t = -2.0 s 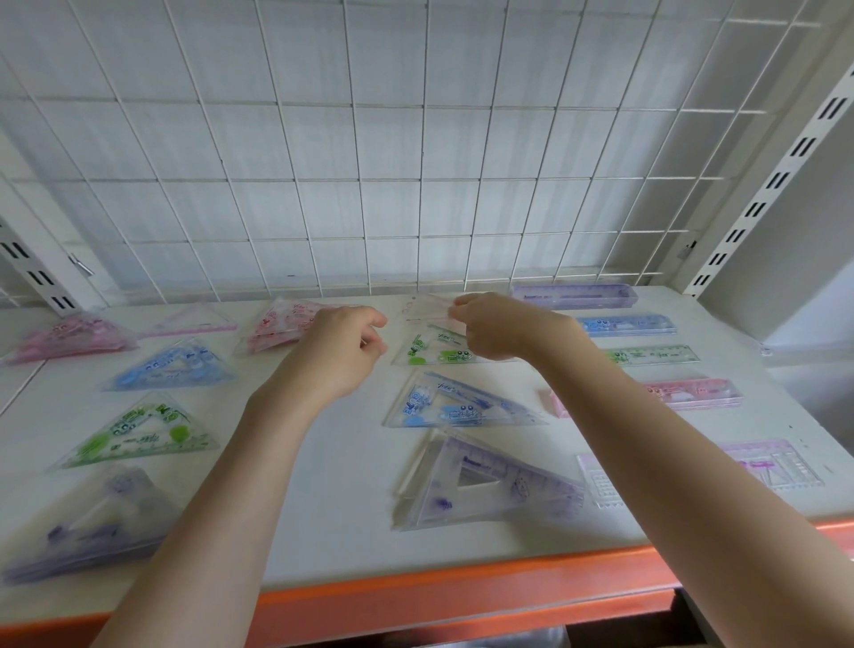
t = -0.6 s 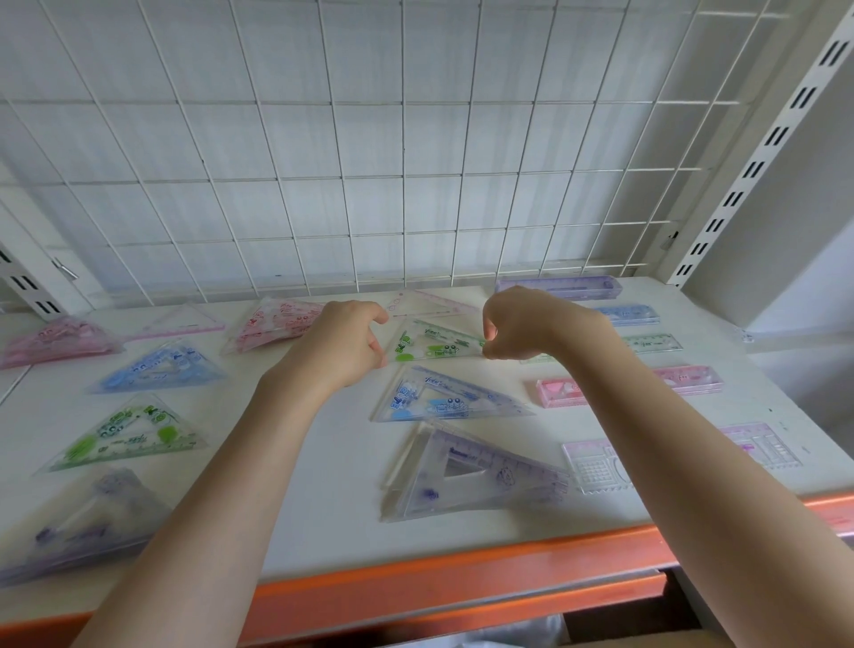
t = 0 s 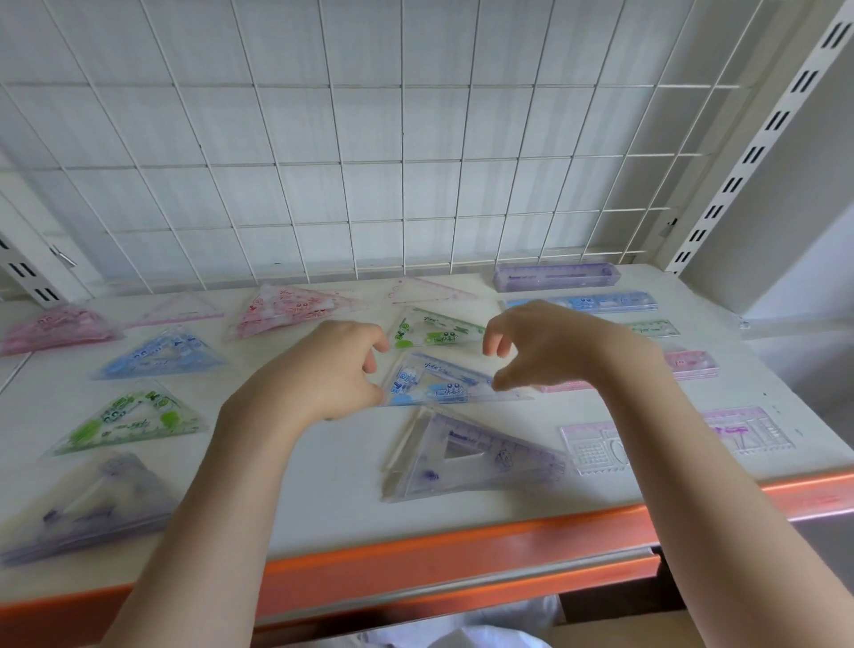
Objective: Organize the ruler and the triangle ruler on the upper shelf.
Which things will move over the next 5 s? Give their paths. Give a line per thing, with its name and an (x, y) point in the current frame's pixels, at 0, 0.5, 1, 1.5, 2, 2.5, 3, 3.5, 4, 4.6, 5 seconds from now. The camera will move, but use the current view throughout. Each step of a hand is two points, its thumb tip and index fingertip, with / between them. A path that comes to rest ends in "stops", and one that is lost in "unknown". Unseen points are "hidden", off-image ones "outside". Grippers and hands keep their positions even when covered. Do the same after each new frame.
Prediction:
left hand: (384, 392)/(390, 345) (385, 393)/(397, 363) (390, 395)/(402, 348) (389, 394)/(400, 348) (388, 399)/(385, 367) (387, 391)/(387, 398) (412, 406)/(389, 382) (429, 477)/(424, 417) (414, 482)/(406, 424) (427, 497)/(433, 407) (424, 478)/(432, 420)
right hand: (488, 377)/(479, 350) (499, 393)/(496, 371) (499, 393)/(496, 370) (500, 393)/(497, 371) (505, 385)/(500, 365) (512, 373)/(506, 365) (520, 371)/(510, 354) (515, 478)/(500, 430) (502, 459)/(501, 437) (511, 477)/(498, 447) (482, 495)/(479, 458)

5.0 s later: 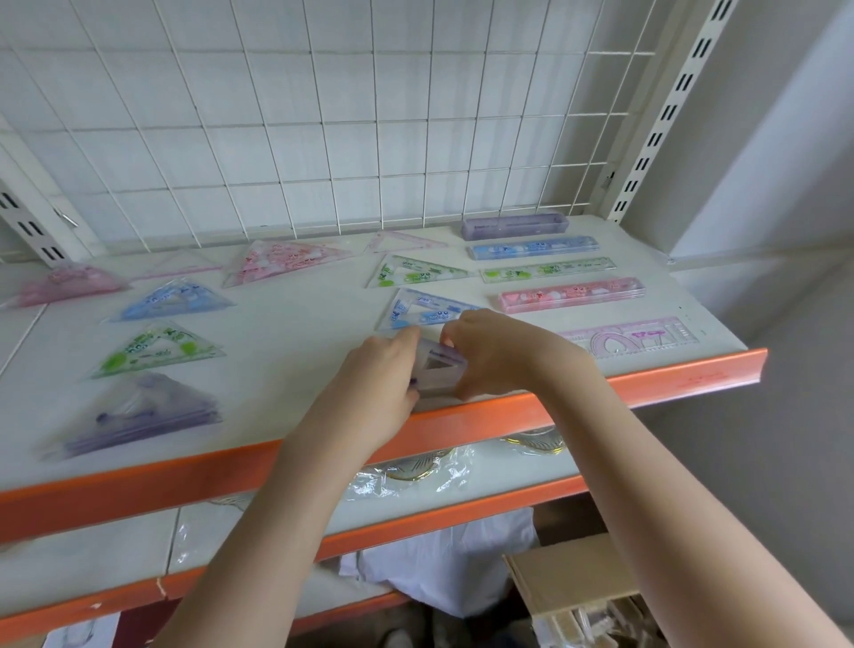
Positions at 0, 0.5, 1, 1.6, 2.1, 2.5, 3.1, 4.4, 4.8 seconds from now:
left hand: (411, 375)/(415, 332) (376, 386)/(382, 351) (388, 394)/(390, 345) (380, 382)/(406, 340) (388, 393)/(379, 400) (387, 390)/(379, 398) (386, 384)/(373, 397) (364, 388)/(377, 403) (365, 390)/(381, 407)
right hand: (458, 383)/(455, 360) (496, 372)/(496, 357) (515, 366)/(502, 355) (526, 362)/(518, 359) (537, 364)/(544, 366) (533, 366)/(550, 366) (543, 359)/(550, 362) (545, 358)/(546, 363) (548, 352)/(558, 354)

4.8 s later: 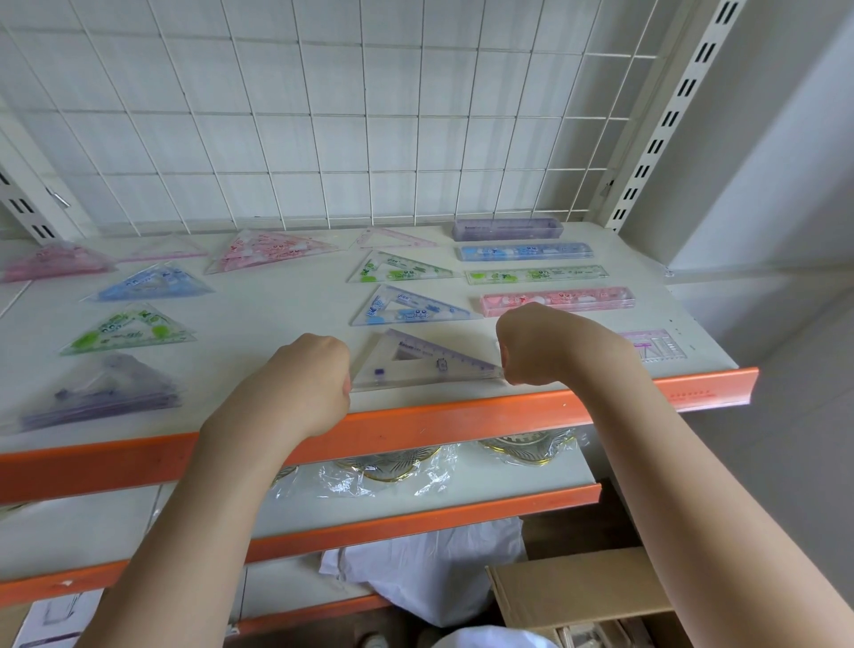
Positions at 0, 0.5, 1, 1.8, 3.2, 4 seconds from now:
purple long triangle ruler stack: (416, 362) (415, 361) (413, 363) (391, 367) (392, 369) (432, 364)
left hand: (329, 384)/(340, 402) (339, 379)/(346, 394) (333, 384)/(339, 401) (343, 394)/(341, 393) (351, 388)/(346, 388) (401, 375)/(389, 367)
right hand: (522, 358)/(528, 359) (512, 356)/(518, 362) (495, 368)/(489, 356) (404, 358)/(396, 342) (395, 378)/(388, 347) (484, 368)/(478, 353)

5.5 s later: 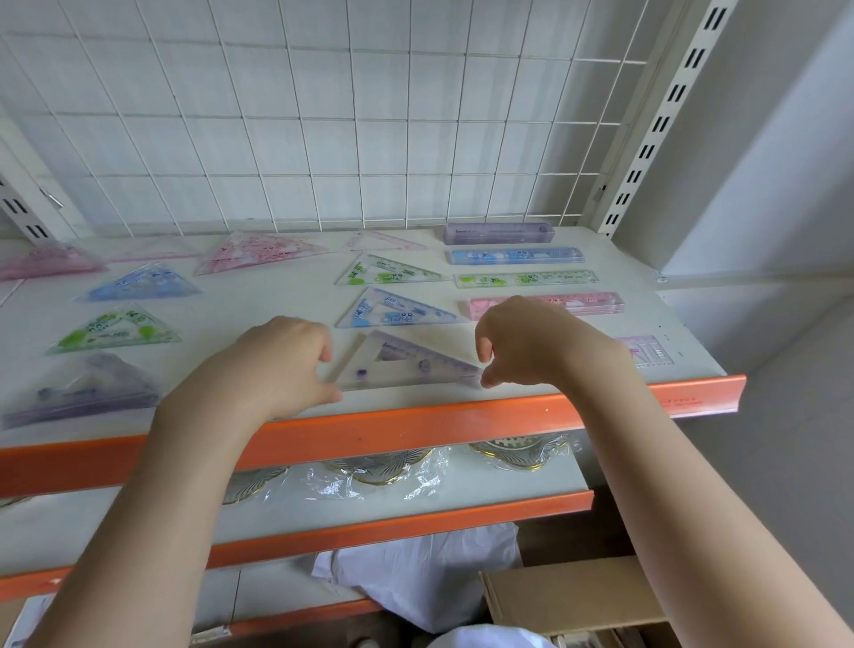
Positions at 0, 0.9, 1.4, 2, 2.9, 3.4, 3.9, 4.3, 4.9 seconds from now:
purple long triangle ruler stack: (399, 363) (398, 363) (398, 363) (398, 363) (399, 363) (400, 362) (426, 375) stops
left hand: (344, 390)/(330, 356) (323, 379)/(312, 391) (319, 377)/(308, 385) (318, 374)/(311, 381) (320, 375)/(312, 386) (323, 373)/(317, 385) (342, 381)/(314, 384) (442, 356)/(440, 319) (487, 361)/(479, 319)
right hand: (476, 375)/(482, 355) (480, 360)/(500, 362) (495, 358)/(503, 360) (501, 359)/(505, 360) (483, 357)/(482, 360) (480, 354)/(476, 355) (540, 329)/(514, 326) (521, 355)/(492, 349) (520, 369)/(486, 349)

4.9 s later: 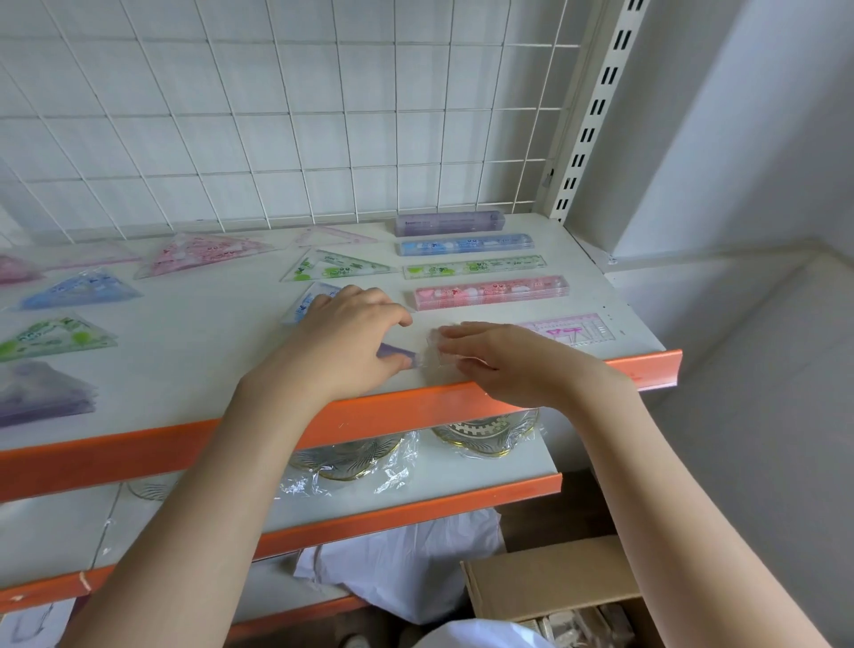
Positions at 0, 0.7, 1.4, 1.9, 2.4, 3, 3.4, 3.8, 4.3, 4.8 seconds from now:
pink patterned long triangle ruler stack: (198, 253) (198, 253) (191, 247) (195, 250) (198, 249) (197, 248) (193, 245) (190, 242) (186, 239) (179, 241)
left hand: (423, 349)/(418, 308) (180, 318)/(181, 287) (159, 273)/(166, 227) (167, 265)/(190, 211) (154, 263)/(177, 224) (144, 253)/(168, 230) (141, 243)/(172, 223) (144, 242)/(161, 231) (158, 254)/(163, 237) (156, 239)/(169, 230)
right hand: (460, 355)/(428, 337) (265, 297)/(266, 295) (232, 264)/(244, 234) (224, 264)/(236, 248) (240, 262)/(251, 244) (254, 263)/(269, 244) (267, 255)/(276, 241) (268, 251)/(277, 242) (269, 250)/(273, 241) (204, 246)/(201, 236)

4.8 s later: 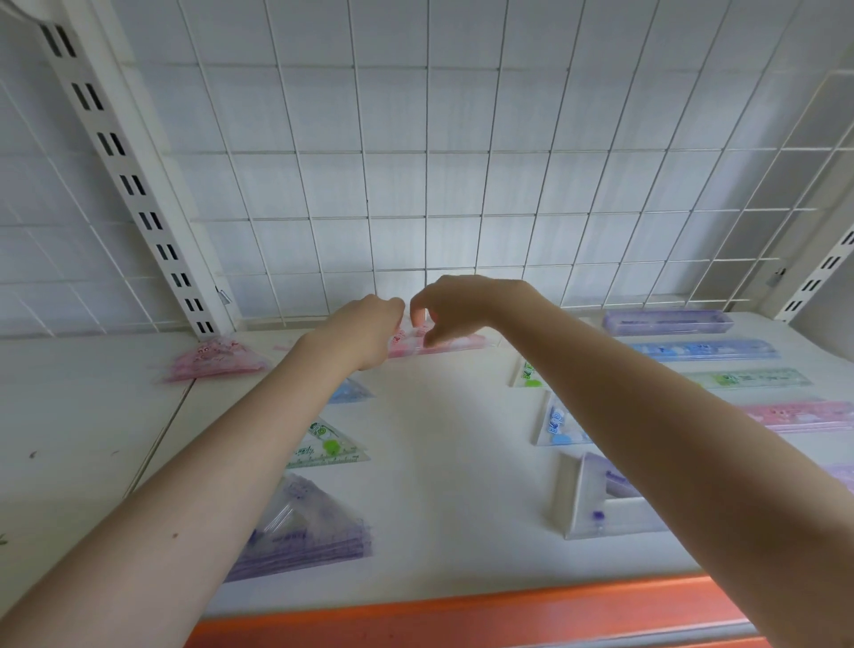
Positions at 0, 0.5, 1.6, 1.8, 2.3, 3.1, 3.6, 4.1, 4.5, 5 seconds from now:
blue isosceles triangle ruler stack: (347, 391) (347, 391) (347, 391) (347, 391) (347, 391) (347, 391) (331, 383) stops
left hand: (379, 333)/(388, 322) (368, 330)/(382, 324) (286, 311)/(300, 307) (252, 311)/(268, 308) (258, 363)/(282, 362) (247, 405)/(262, 367) (250, 387)/(278, 359) (257, 381)/(291, 354) (244, 381)/(263, 376) (237, 370)/(256, 376)
right hand: (425, 341)/(416, 328) (425, 349)/(425, 344) (383, 307)/(377, 311) (367, 313)/(359, 311) (347, 353)/(328, 348) (359, 392)/(375, 368) (357, 392)/(373, 381) (354, 393)/(365, 380) (372, 374)/(374, 375) (372, 373)/(381, 385)

